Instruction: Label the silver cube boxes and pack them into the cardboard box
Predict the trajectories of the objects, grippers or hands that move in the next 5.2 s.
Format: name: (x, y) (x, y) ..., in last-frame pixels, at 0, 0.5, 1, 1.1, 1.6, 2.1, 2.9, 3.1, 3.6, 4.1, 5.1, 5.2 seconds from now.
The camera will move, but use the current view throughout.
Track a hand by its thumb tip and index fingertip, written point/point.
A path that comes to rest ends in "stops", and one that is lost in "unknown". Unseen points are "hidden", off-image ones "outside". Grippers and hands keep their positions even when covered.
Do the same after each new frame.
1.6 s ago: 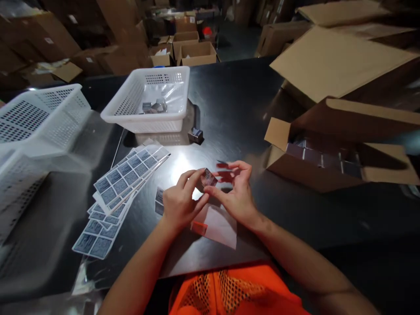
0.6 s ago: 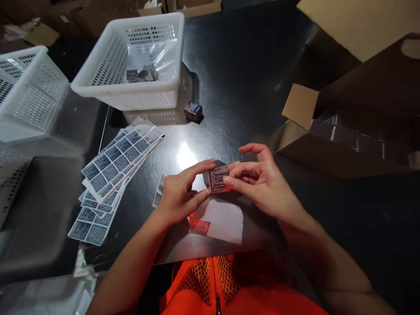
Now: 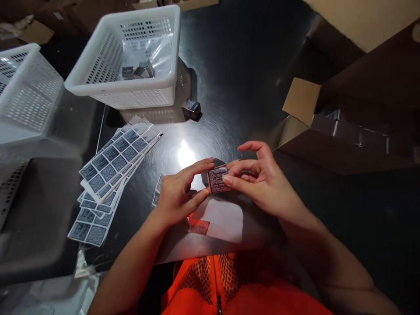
silver cube box: (216, 177) (218, 177) (213, 189) (215, 178) (180, 150) (178, 150) (213, 174) (215, 176) (218, 175) (217, 175) (353, 97) (354, 98)
partly used label sheet: (210, 219) (210, 219) (210, 219) (210, 219) (194, 201) (188, 199) (214, 234) stops
square printed label: (219, 179) (220, 179) (213, 191) (215, 179) (174, 154) (172, 152) hidden hidden hidden hidden hidden hidden
square printed label: (200, 227) (200, 227) (200, 227) (200, 227) (198, 209) (194, 202) (229, 179) (220, 181) (221, 177) (219, 178) hidden hidden
left hand: (213, 187)/(214, 166) (213, 189)/(214, 168) (212, 202)/(210, 166) (215, 199)/(209, 159) (187, 158)/(165, 141) (185, 154)/(166, 143) (214, 186)/(206, 162) (214, 188)/(210, 165) (216, 189)/(211, 164) (218, 190)/(212, 163) (218, 187)/(205, 159) (217, 185)/(204, 160)
right hand: (222, 178)/(239, 153) (221, 176)/(240, 152) (215, 195)/(215, 155) (211, 187)/(217, 149) (198, 217)/(191, 189) (204, 202)/(196, 204) (234, 173)/(233, 141) (229, 176)/(236, 138) (227, 172)/(239, 142) (226, 173)/(238, 145) (354, 108)/(365, 80) (351, 112)/(355, 85)

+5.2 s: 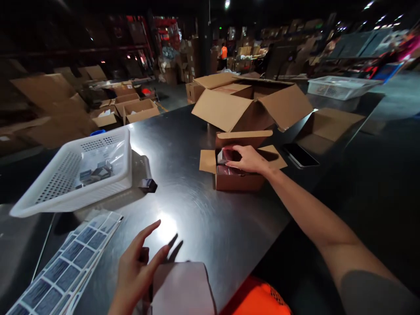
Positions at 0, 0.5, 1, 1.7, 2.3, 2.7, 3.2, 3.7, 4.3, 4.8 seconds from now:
silver cube box: (224, 157) (221, 159) (219, 165) hidden hidden hidden hidden hidden hidden hidden
silver cube box: (149, 185) (149, 185) (149, 185) (149, 185) (147, 184) (162, 198) (165, 217) (169, 230) (177, 237) (178, 235)
partly used label sheet: (177, 290) (177, 290) (177, 290) (159, 258) (168, 257) stops
square printed label: hidden hidden hidden (154, 250) (144, 168) (162, 176) (176, 187) (177, 222) (167, 238) (169, 237)
square printed label: hidden hidden hidden (160, 267) (157, 277) (157, 277) hidden hidden hidden hidden
left hand: (169, 242)/(159, 225) (154, 234)/(151, 225) (150, 233)/(151, 226) (131, 231)/(136, 229) (142, 230)/(144, 230) (150, 233)/(135, 223) (161, 239)/(136, 222) (156, 242)/(152, 224) (165, 246)/(163, 227) (163, 247)/(163, 227)
right hand: (225, 163)/(222, 151) (219, 162)/(216, 152) (219, 163)/(216, 161) (158, 239)/(154, 240) (135, 195)/(142, 167) (153, 207)/(171, 178) (160, 230)/(181, 201) (174, 224)/(174, 221) (167, 231)/(176, 206) (167, 231)/(177, 206)

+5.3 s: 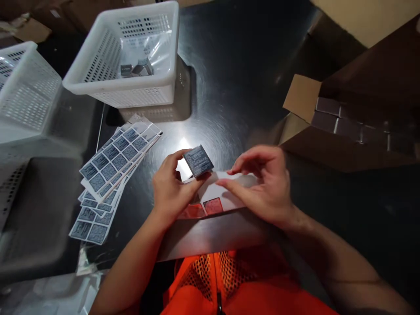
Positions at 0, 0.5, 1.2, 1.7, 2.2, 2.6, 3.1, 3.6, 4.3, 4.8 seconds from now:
silver cube box: (198, 162) (186, 155) (194, 155) (193, 156) (217, 173) (217, 173) (217, 173) (217, 173) (217, 185) (392, 65)
partly used label sheet: (218, 196) (212, 190) (213, 188) (234, 217) stops
square printed label: (198, 161) (181, 154) (194, 154) hidden hidden hidden hidden hidden hidden hidden
square printed label: (213, 207) (210, 199) (208, 185) (224, 219) (221, 179) (219, 176) (219, 176) (219, 177) (210, 188) hidden
left hand: (206, 172)/(192, 153) (196, 164)/(181, 150) (198, 165)/(188, 148) (198, 171)/(186, 150) (211, 183)/(209, 162) (208, 182)/(209, 162) (210, 181)/(209, 162) (209, 182)/(208, 162) (216, 192)/(209, 173) (216, 179)/(194, 146)
right hand: (216, 183)/(236, 160) (208, 205)/(200, 190) (215, 193)/(209, 195) (257, 246)/(246, 240) (231, 174)/(238, 137) (229, 172)/(241, 139) (227, 171)/(239, 142) (227, 171)/(238, 142) (220, 194)/(218, 150) (395, 84)/(395, 52)

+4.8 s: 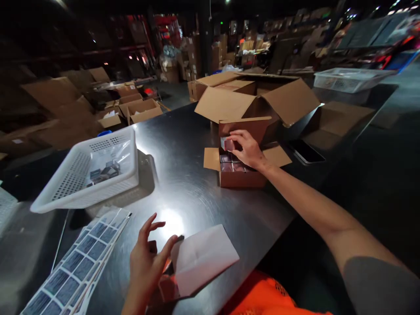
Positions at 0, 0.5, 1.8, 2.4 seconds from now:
left hand: (175, 233)/(155, 214) (174, 230)/(160, 214) (224, 174)/(212, 163) (236, 186)/(234, 170)
right hand: (234, 148)/(224, 140) (225, 150)/(227, 147) (247, 129)/(242, 138) (260, 162)/(253, 149)

